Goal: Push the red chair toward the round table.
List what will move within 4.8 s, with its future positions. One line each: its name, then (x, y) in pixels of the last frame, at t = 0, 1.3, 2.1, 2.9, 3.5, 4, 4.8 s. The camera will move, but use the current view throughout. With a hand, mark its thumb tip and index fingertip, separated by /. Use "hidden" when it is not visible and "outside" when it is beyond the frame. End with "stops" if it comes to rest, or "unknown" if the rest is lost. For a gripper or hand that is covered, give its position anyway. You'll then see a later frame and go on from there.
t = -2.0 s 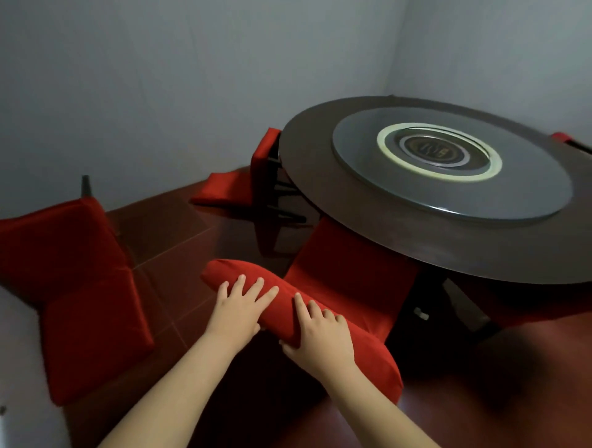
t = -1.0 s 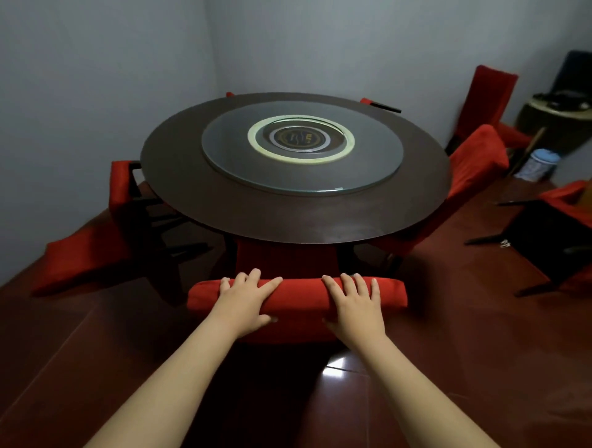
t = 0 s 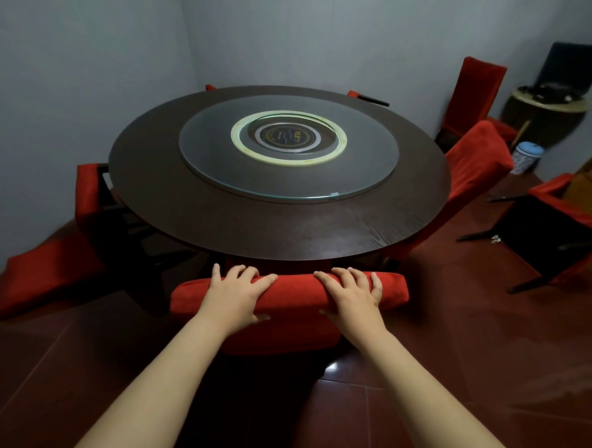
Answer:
red covered dining chair: (289, 312) (284, 257) (298, 261) (272, 260) (291, 260) (293, 263) (281, 254)
left hand: (271, 313)/(275, 268) (257, 245)/(256, 211) (283, 252)/(277, 221) (249, 258)/(245, 226) (271, 258)/(265, 228) (281, 257)/(272, 222) outside/(11, 284)
right hand: (320, 305)/(315, 266) (309, 247)/(308, 217) (348, 238)/(335, 219) (316, 249)/(305, 233) (338, 245)/(326, 231) (319, 253)/(315, 228) (147, 231)/(124, 234)

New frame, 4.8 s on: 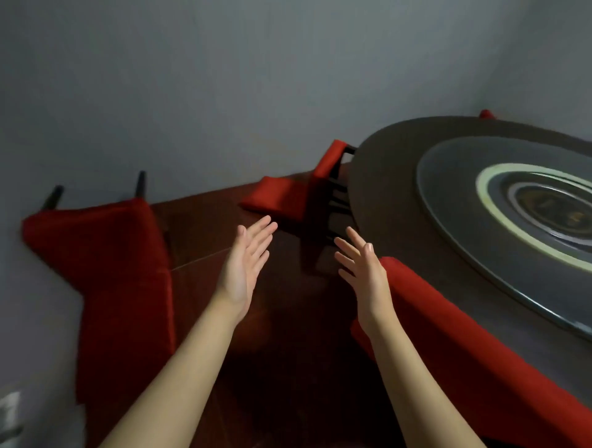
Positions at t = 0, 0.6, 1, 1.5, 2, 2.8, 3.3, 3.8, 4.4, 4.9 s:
left hand: (244, 225)/(273, 218) outside/(22, 205) outside/(29, 197) outside/(25, 214) outside/(12, 263) (53, 309)/(56, 309) (85, 343)/(77, 344) (89, 340)/(85, 352) (72, 305)/(70, 321) (52, 261)/(44, 275)
right hand: (363, 240)/(345, 228) (122, 199)/(113, 197) (120, 185)/(114, 187) (103, 190)/(95, 196) (56, 234)/(72, 232) (105, 293)/(120, 281) (147, 322)/(156, 302) (149, 321)/(157, 300) (135, 285)/(149, 267) (71, 259)/(76, 238)

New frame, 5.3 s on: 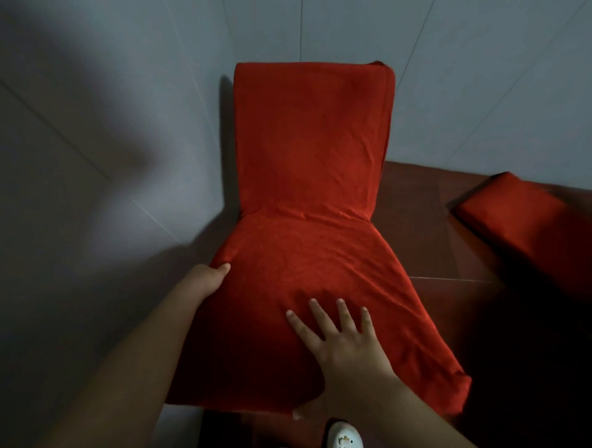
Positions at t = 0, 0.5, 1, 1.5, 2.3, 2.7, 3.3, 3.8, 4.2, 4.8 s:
red covered dining chair: (307, 231) (313, 234) (320, 227) (315, 235) (325, 315) (321, 272) (332, 104) (333, 58) (327, 60) (324, 49)
left hand: (229, 264)/(212, 275) (224, 249)/(206, 261) (242, 248)/(224, 254) (276, 358)/(292, 296) outside/(287, 386) (256, 379)/(297, 258) (292, 164)/(299, 76) (279, 134)/(291, 73) (285, 119)/(288, 59) (278, 140)/(264, 67)
right hand: (291, 409)/(289, 304) (313, 391)/(323, 314) (340, 377)/(341, 303) (373, 381)/(368, 288) outside/(389, 389) (433, 383)/(412, 258) (405, 174)/(403, 72) (387, 123)/(387, 36) (391, 127)/(390, 32) (405, 105)/(398, 43)

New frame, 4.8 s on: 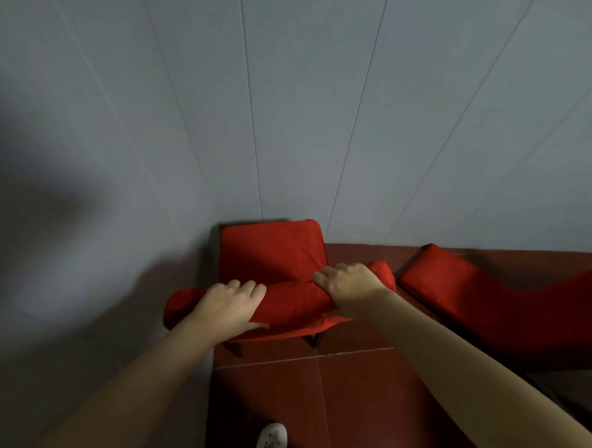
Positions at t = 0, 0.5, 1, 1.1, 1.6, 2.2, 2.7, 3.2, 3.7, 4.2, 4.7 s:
red covered dining chair: (276, 286) (329, 287) outside outside outside outside outside outside outside outside outside
left hand: (256, 346)/(245, 305) (335, 238)/(325, 195) outside outside outside outside outside outside outside outside outside
right hand: (321, 313)/(314, 274) (398, 249)/(396, 207) outside outside outside outside outside unknown

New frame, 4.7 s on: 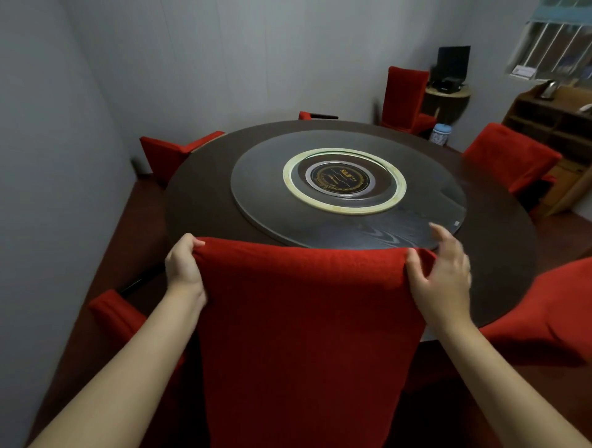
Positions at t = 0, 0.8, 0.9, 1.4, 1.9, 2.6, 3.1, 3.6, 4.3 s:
red covered dining chair: (305, 346) (294, 375) (287, 374) (294, 374) (301, 377) (296, 406) (289, 398) (308, 409) (311, 423)
left hand: (199, 241)/(200, 249) (220, 380)/(227, 306) (205, 377)/(214, 308) (198, 366)/(201, 302) (221, 379)/(216, 319) outside outside/(202, 432) outside outside
right hand: (405, 250)/(422, 228) outside/(354, 396) outside/(332, 419) (280, 430)/(320, 376) (307, 435)/(339, 369) outside outside outside outside

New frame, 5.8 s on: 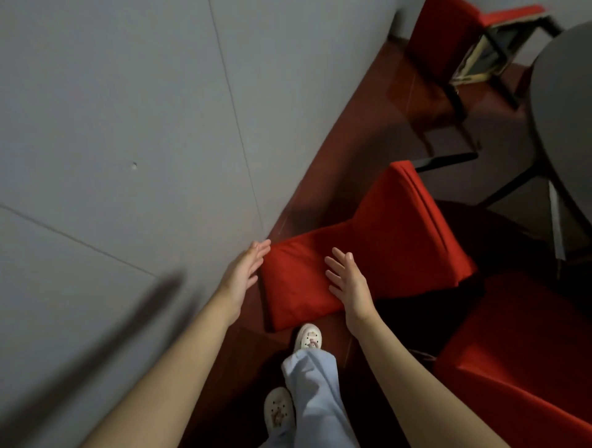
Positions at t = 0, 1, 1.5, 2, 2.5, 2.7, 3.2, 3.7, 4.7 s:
red covered dining chair: (370, 254) (370, 254) (370, 254) (370, 254) (370, 254) (370, 254) (370, 254) (370, 254) (349, 262)
left hand: (253, 243)/(270, 240) (278, 241)/(280, 237) (290, 254)/(290, 244) (284, 248)/(280, 240) (283, 245)/(281, 242) (280, 252)/(274, 242) (272, 257)/(257, 265) (258, 260)/(261, 261) (261, 252)/(266, 260)
right hand: (348, 254)/(333, 248) (328, 263)/(338, 264) (317, 280)/(336, 279) (309, 280)/(326, 274) (294, 282)/(305, 268) (283, 284)/(293, 269) (280, 287)/(290, 269) (279, 291)/(289, 273) (268, 296)/(275, 272)

